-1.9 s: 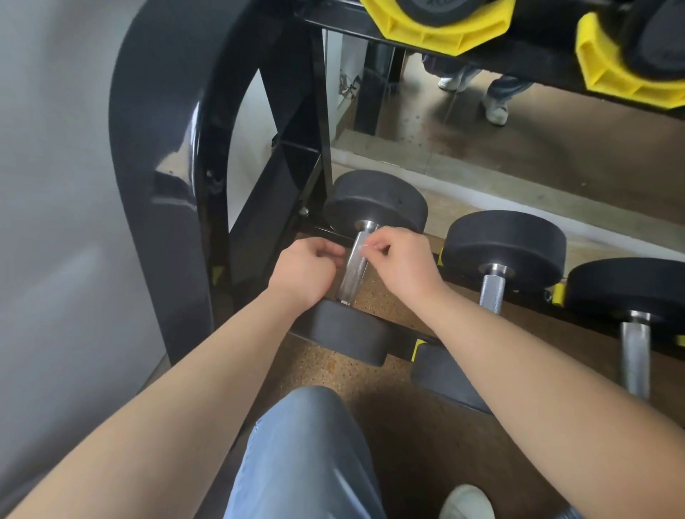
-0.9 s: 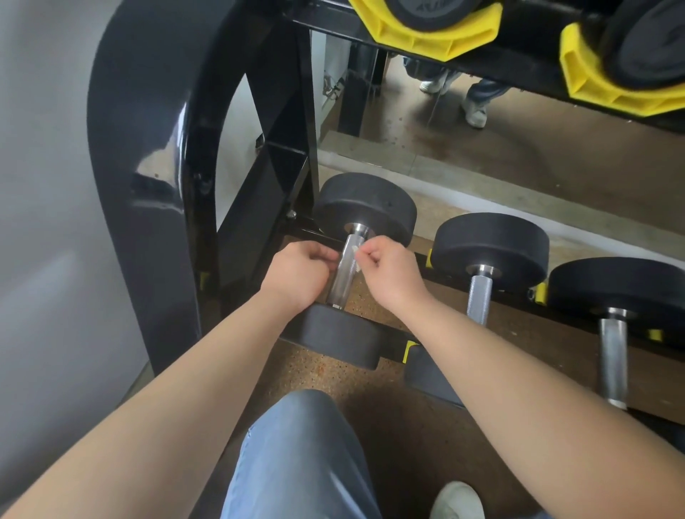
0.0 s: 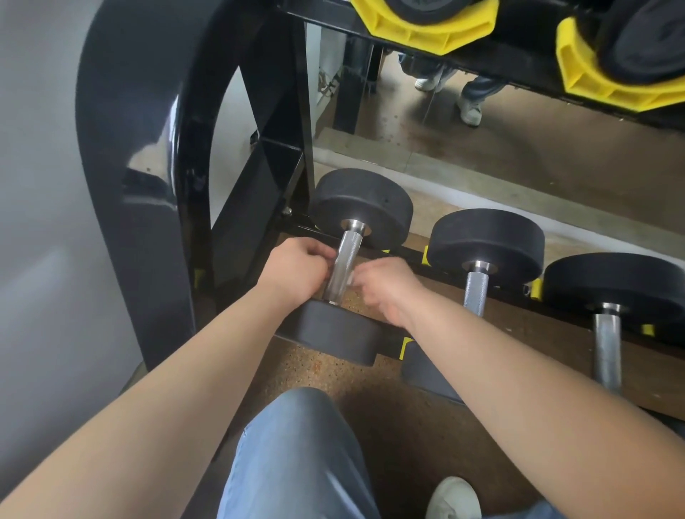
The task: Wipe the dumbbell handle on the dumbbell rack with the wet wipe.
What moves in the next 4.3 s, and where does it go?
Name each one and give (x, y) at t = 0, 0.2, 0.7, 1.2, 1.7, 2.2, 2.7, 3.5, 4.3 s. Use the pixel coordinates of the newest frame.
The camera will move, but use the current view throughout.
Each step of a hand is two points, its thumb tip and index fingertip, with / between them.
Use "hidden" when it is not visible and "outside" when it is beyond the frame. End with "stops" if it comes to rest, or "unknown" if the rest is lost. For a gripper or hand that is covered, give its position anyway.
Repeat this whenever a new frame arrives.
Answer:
small white wet wipe: (351, 279) (359, 252) hidden hidden hidden hidden (341, 268) (327, 270) (323, 280)
left hand: (319, 263)/(337, 260) (320, 262)/(337, 259) (322, 261)/(338, 259) (311, 260)/(334, 255) (311, 262)/(334, 256) (322, 258)/(338, 259) (339, 256)/(347, 253) (328, 259)/(331, 262) (324, 276)/(327, 275)
right hand: (354, 285)/(348, 279) (358, 265)/(350, 257) (349, 297)/(342, 290) (346, 310)/(335, 307) (347, 296)/(340, 287) (350, 290)/(349, 288) (339, 272)/(340, 278) (354, 260)/(351, 275) (355, 259)/(351, 266)

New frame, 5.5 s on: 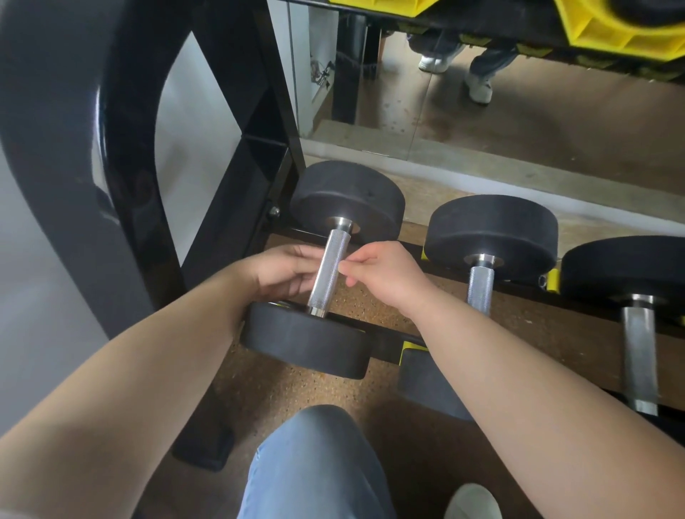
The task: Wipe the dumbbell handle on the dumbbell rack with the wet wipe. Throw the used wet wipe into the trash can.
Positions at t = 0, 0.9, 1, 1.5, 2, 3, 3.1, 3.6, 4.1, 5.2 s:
small white wet wipe: hidden hidden hidden hidden hidden (324, 262) (335, 256) hidden hidden (196, 344)
left hand: (328, 269)/(345, 264) (331, 251)/(342, 247) (330, 241)/(340, 237) (317, 268)/(322, 261) (318, 302)/(316, 302) (310, 257)/(319, 245) (306, 259)/(317, 249) (290, 256)/(311, 255) (304, 275)/(324, 267) (169, 341)/(160, 324)
right hand: (341, 260)/(339, 268) (340, 260)/(340, 264) (338, 260)/(341, 264) (341, 260)/(344, 269) (340, 260)/(344, 274) (329, 258)/(321, 261) (343, 252)/(337, 252) (335, 277)/(329, 283) (350, 242)/(343, 251) (227, 333)/(159, 321)

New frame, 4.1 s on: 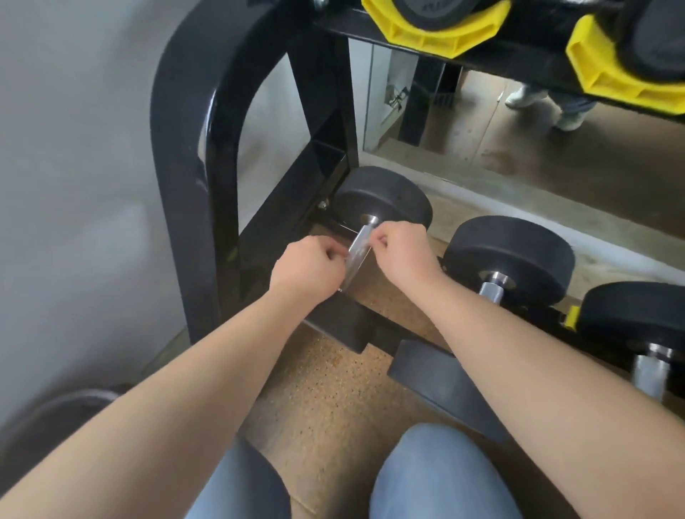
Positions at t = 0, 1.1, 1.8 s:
small white wet wipe: hidden (235, 268) outside
left hand: (329, 253)/(347, 251) (219, 258)/(217, 245) outside
right hand: (374, 236)/(367, 243) (257, 269)/(216, 247) outside

